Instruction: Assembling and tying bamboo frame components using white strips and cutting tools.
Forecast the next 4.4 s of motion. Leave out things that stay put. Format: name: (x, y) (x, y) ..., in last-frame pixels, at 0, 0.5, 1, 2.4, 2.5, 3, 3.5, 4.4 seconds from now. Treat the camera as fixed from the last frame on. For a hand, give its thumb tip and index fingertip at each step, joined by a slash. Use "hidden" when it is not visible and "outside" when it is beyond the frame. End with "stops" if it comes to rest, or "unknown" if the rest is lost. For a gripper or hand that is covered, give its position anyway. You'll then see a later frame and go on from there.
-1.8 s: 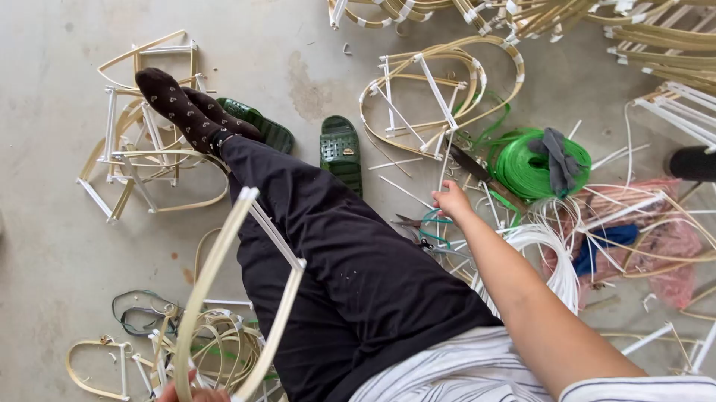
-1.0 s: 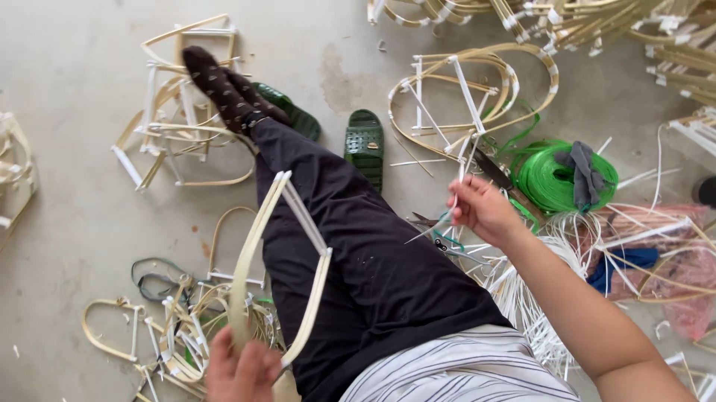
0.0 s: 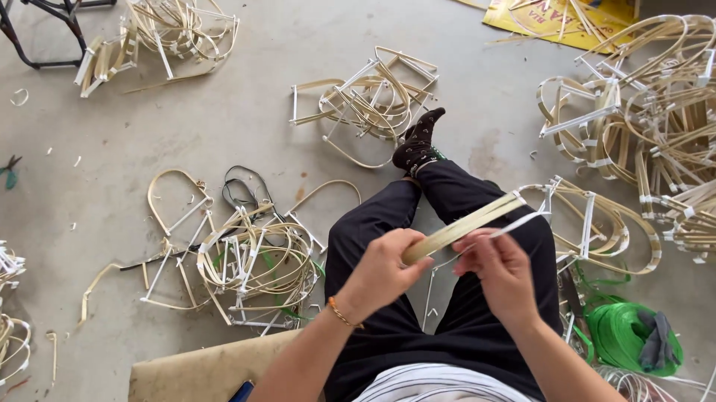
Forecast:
U-shaped bamboo frame bundle with white crossbars: (461, 228) (390, 218) (390, 223) (382, 223) (383, 227) (413, 235) (398, 229) (408, 238)
white tying strip: (503, 230) (441, 151) (408, 167) (428, 231) (438, 184) (377, 206) (393, 256) (447, 221)
left hand: (429, 258)/(425, 241) (379, 222)/(377, 217) (382, 212)/(378, 230) (376, 231)/(376, 216) (376, 232)/(377, 217) (384, 245)/(381, 232) (383, 236)/(386, 244) (391, 251)/(386, 230)
right hand: (486, 237)/(471, 237) (410, 179)/(400, 184) (400, 195)/(394, 198) (386, 237)/(389, 228) (388, 228)/(393, 223) (380, 231)/(392, 241) (398, 238)/(396, 226) (379, 226)/(392, 239)

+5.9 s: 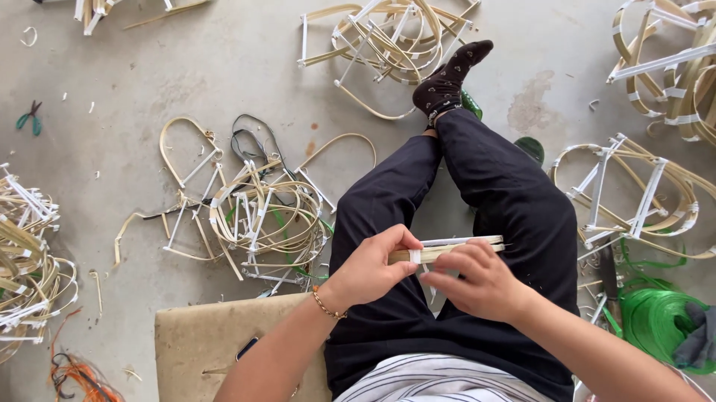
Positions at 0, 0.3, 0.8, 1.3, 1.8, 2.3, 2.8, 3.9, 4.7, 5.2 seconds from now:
U-shaped bamboo frame bundle with white crossbars: (450, 249) (444, 248) (437, 244) (456, 206) (462, 212) (491, 219) (493, 219) (478, 216) (460, 190) (417, 182)
white tying strip: (430, 281) (476, 309) (419, 205) (438, 233) (452, 228) (436, 226) (429, 225) (431, 228) (471, 295) (448, 278)
left hand: (417, 264)/(418, 251) (418, 267)/(417, 252) (385, 239)/(412, 228) (398, 234)/(411, 235) (397, 244)/(417, 251) (401, 248)/(422, 260) (404, 249)/(426, 258) (424, 245)/(436, 244) (427, 230)/(439, 228) (421, 226)/(427, 227)
right hand: (440, 278)/(432, 272) (426, 273)/(432, 265) (418, 211)/(422, 219) (448, 245)/(445, 220) (450, 244)/(440, 237) (421, 247)/(423, 240) (418, 249)/(420, 243) (416, 278)/(417, 264) (524, 315)/(526, 335) (484, 325)/(482, 325)

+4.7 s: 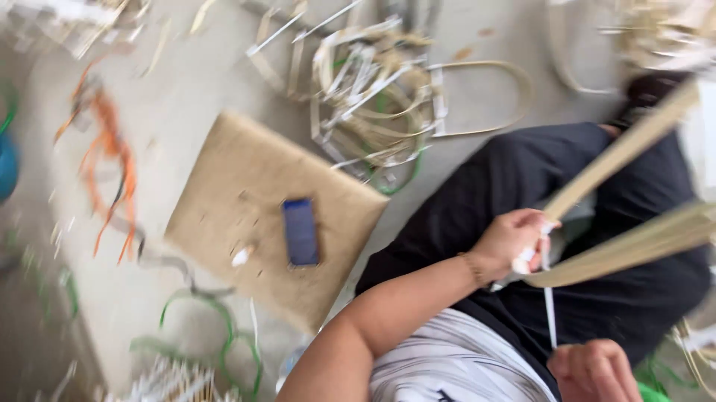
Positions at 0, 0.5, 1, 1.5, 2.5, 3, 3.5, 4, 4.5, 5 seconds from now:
U-shaped bamboo frame bundle with white crossbars: (621, 207) (563, 168) (561, 155) (548, 180) (501, 177) (505, 175) (520, 180) (526, 178) (641, 251) (626, 255)
white tying strip: (549, 307) (533, 278) (528, 305) (594, 334) (572, 349) (582, 335) (603, 338) (631, 329) hidden hidden
teal-handled scissors: hidden (640, 316) (595, 322) (564, 314) (689, 325) (706, 308) (645, 330) (642, 328) (706, 358) outside
left hand: (543, 221)/(557, 227) (532, 213)/(536, 218) (546, 221)/(555, 224) (570, 247)/(579, 235) (555, 238)/(563, 239) (558, 230)/(557, 233) (561, 225)/(562, 227) (564, 225)/(566, 226) (564, 220)/(561, 216) (551, 225)/(556, 216)
right hand: (600, 360)/(590, 376) (542, 340)/(537, 338) (555, 318)/(574, 307) (531, 314)/(551, 295) (626, 322)/(678, 325) (641, 312)/(695, 310) (556, 337)/(592, 298) (579, 308)/(609, 289) (616, 319)/(630, 294) (576, 345)/(571, 337)

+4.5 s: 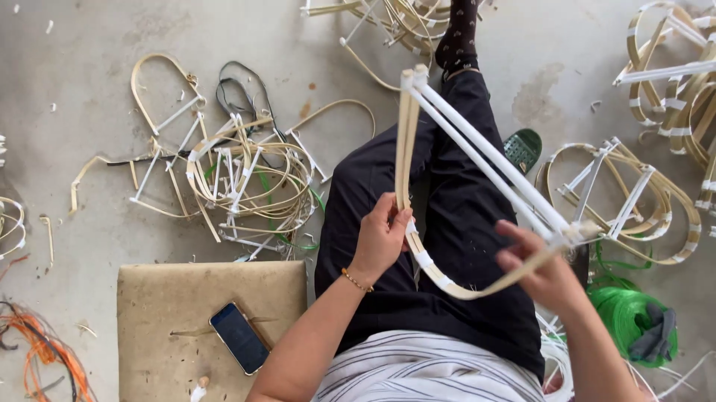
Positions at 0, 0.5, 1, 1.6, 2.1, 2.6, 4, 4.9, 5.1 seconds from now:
U-shaped bamboo frame bundle with white crossbars: (475, 201) (462, 213) (462, 198) (472, 212) (484, 179) (441, 219) (457, 211) (491, 163) (493, 165)
teal-handled scissors: (533, 276) (560, 281) stops
left hand: (410, 205)/(409, 202) (406, 213)/(409, 202) (406, 205)/(407, 208) (435, 206)/(444, 209) (410, 216)/(417, 208) (389, 196)/(392, 179) (369, 179)/(383, 164) (413, 200)/(418, 190) (422, 217)/(448, 220)
right hand: (506, 258)/(508, 230) (455, 315)/(447, 310) (453, 286)/(448, 284) (459, 282)/(456, 276) (508, 251)/(498, 225) (495, 268)/(489, 232) (527, 264)/(527, 227) (569, 247)/(545, 217) (572, 250)/(549, 221)

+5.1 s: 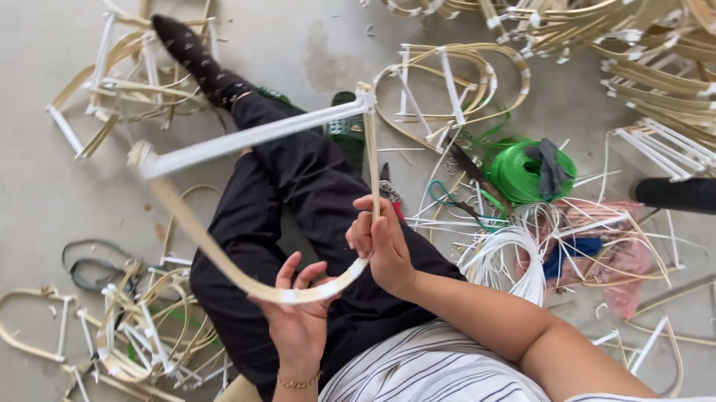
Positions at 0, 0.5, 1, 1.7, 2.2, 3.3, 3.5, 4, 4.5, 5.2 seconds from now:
U-shaped bamboo frame bundle with white crossbars: (280, 201) (320, 201) (330, 193) (408, 235) (342, 214) (411, 223) (359, 219) (345, 220) (314, 217) (195, 248)
gray work glove: (548, 166) (537, 150) (356, 260) (292, 270) (307, 215) (313, 242) (321, 216) (298, 168) (338, 286) (364, 228)
left hand: (262, 288)/(307, 256) (313, 285)/(309, 285) (328, 286)/(325, 288) (321, 290)/(323, 262) (319, 294)/(330, 278) (285, 299)/(305, 269) (316, 289)/(322, 265) (326, 306)/(326, 272) (319, 288)/(320, 269) (226, 317)/(221, 313)
right hand: (385, 219)/(358, 205) (525, 163)/(545, 149) (357, 243)/(355, 253) (315, 252)/(316, 241) (321, 197)/(321, 193) (328, 235)/(328, 238) (331, 216)/(329, 212) (318, 185)/(321, 173) (319, 263)/(325, 267) (375, 212)/(366, 202)

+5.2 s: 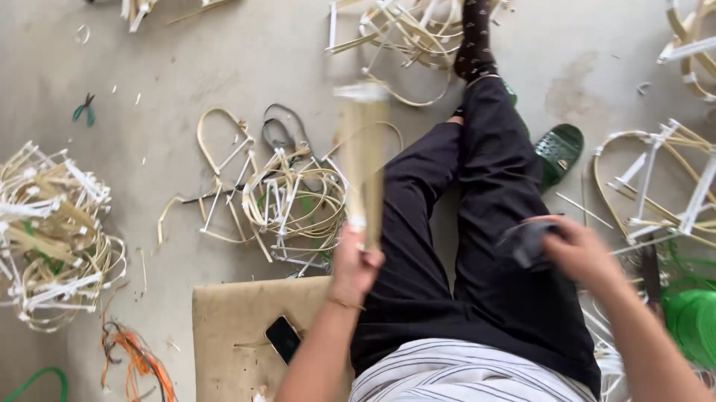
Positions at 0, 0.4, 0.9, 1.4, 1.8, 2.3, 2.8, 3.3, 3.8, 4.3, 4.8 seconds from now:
U-shaped bamboo frame bundle with white crossbars: (362, 168) (256, 181) (416, 29) stops
gray work glove: (528, 245) (702, 312) (712, 324) stops
U-shaped bamboo frame with a loose end: hidden hidden hidden (278, 209) (278, 209) (285, 223) (272, 212) (206, 166) (347, 234) (355, 298) (373, 269)
left hand: (362, 231)/(359, 225) (284, 235)/(279, 235) (412, 131)/(399, 118) (415, 179)/(404, 165) (313, 216)/(284, 204) (312, 237)/(290, 234) (294, 237)/(289, 237) (258, 213)/(255, 209) (352, 260)/(359, 232) (275, 271)/(301, 241) (453, 394)/(449, 331)
right hand: (537, 241)/(531, 227) (672, 280)/(693, 276) (614, 230)/(640, 216) (477, 230)/(479, 206) (480, 226)/(483, 205) (481, 224)/(487, 207) (477, 222)/(481, 203) (409, 269)/(396, 244) (499, 220)/(475, 227) (434, 254)/(435, 270) (453, 208)/(434, 189)

